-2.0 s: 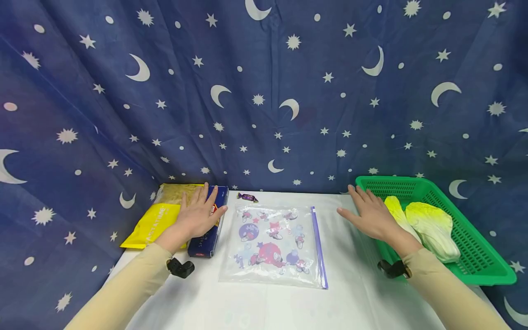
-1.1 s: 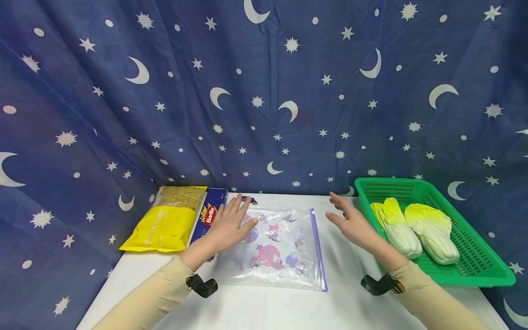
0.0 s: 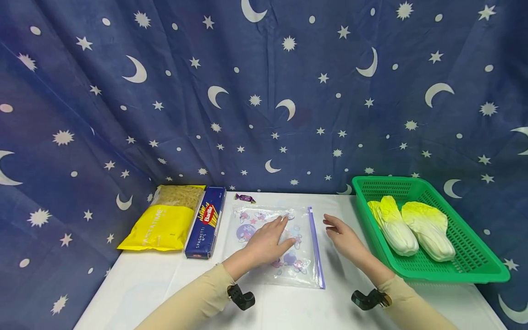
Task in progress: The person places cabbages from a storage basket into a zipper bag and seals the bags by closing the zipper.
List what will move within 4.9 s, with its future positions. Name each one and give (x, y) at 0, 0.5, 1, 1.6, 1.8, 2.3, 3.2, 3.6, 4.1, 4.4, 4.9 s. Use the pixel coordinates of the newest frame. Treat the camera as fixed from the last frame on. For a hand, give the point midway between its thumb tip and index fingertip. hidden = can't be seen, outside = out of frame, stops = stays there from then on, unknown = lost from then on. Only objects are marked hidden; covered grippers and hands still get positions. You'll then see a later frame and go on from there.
left hand: (290, 227) (302, 234) (312, 240) (313, 236) (310, 233) (300, 231) (293, 232) (295, 233) (288, 226) (280, 221) (269, 218)
right hand: (325, 223) (329, 233) (331, 238) (331, 239) (330, 239) (325, 235) (313, 234) (311, 232) (312, 225) stops

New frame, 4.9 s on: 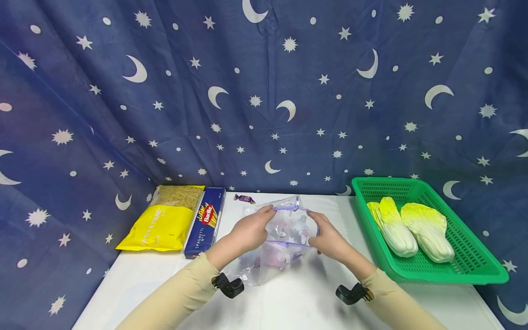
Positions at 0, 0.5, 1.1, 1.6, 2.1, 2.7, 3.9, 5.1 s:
left hand: (269, 219) (261, 227) (270, 223) (262, 214) (261, 219) (263, 216) (269, 218) (272, 219)
right hand: (309, 225) (305, 223) (303, 221) (300, 215) (298, 220) (298, 220) (351, 201) (400, 217)

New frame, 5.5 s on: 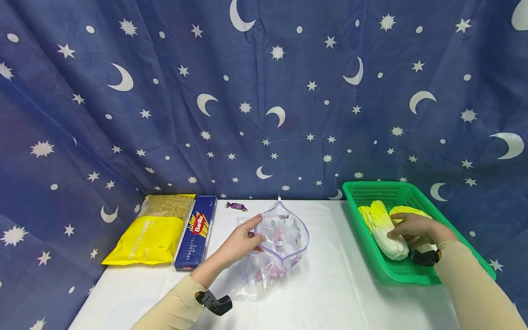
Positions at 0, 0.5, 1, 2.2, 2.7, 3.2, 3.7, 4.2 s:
slim yellow-white napa cabbage: (384, 230) (384, 230) (381, 232) (382, 226) (386, 208) (376, 193) (347, 196) (325, 201)
right hand: (388, 226) (385, 226) (383, 229) (385, 223) (392, 204) (382, 192) (353, 193) (330, 199)

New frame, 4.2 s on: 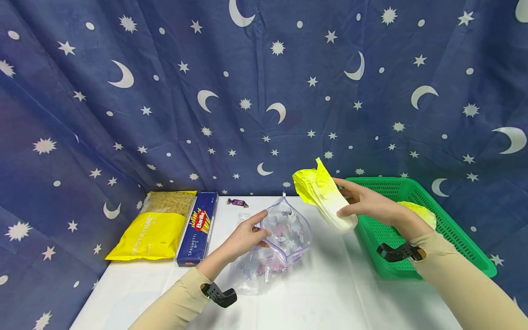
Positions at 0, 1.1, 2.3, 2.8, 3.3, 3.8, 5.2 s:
slim yellow-white napa cabbage: (325, 196) (299, 217) (307, 237) (310, 239) (310, 239) (307, 240) (301, 227)
right hand: (331, 195) (301, 218) (310, 235) (310, 236) (306, 234) (302, 238) (302, 218)

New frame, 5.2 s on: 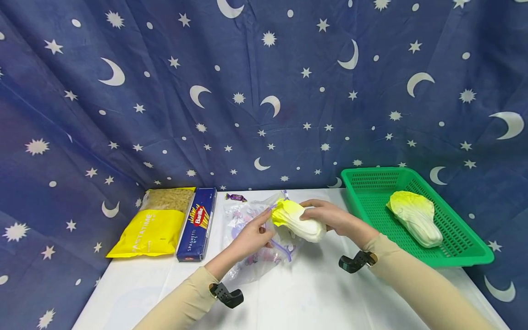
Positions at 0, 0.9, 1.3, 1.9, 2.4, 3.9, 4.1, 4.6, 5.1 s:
clear printed zipper bag with purple zip: (258, 240) (261, 241) (260, 237) (260, 235) (262, 235) (266, 240) (267, 237) (274, 231) (278, 216)
slim yellow-white napa cabbage: (298, 220) (290, 217) (289, 220) (284, 222) (282, 219) (283, 217) (282, 214) (281, 202) (280, 189)
left hand: (272, 221) (276, 223) (277, 222) (276, 225) (273, 221) (267, 217) (264, 216) (261, 204) (260, 189)
right hand: (299, 212) (292, 213) (290, 217) (289, 220) (291, 214) (301, 214) (301, 210) (299, 198) (298, 183)

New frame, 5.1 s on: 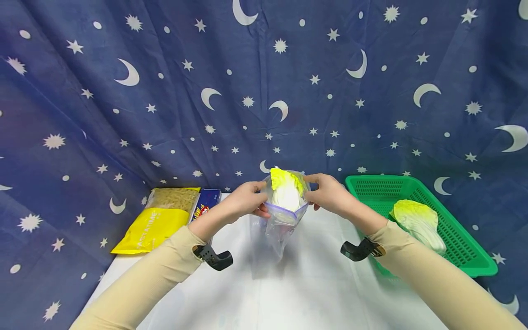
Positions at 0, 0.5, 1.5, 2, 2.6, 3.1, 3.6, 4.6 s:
clear printed zipper bag with purple zip: (283, 218) (282, 214) (283, 211) (281, 211) (282, 211) (298, 215) stops
slim yellow-white napa cabbage: (286, 192) (286, 183) (288, 188) (285, 186) (288, 187) (295, 190) stops
left hand: (267, 191) (267, 183) (274, 182) (269, 179) (271, 179) (271, 187) (275, 188) (274, 183)
right hand: (304, 187) (304, 176) (305, 180) (300, 181) (303, 179) (306, 175) (304, 181) (310, 175)

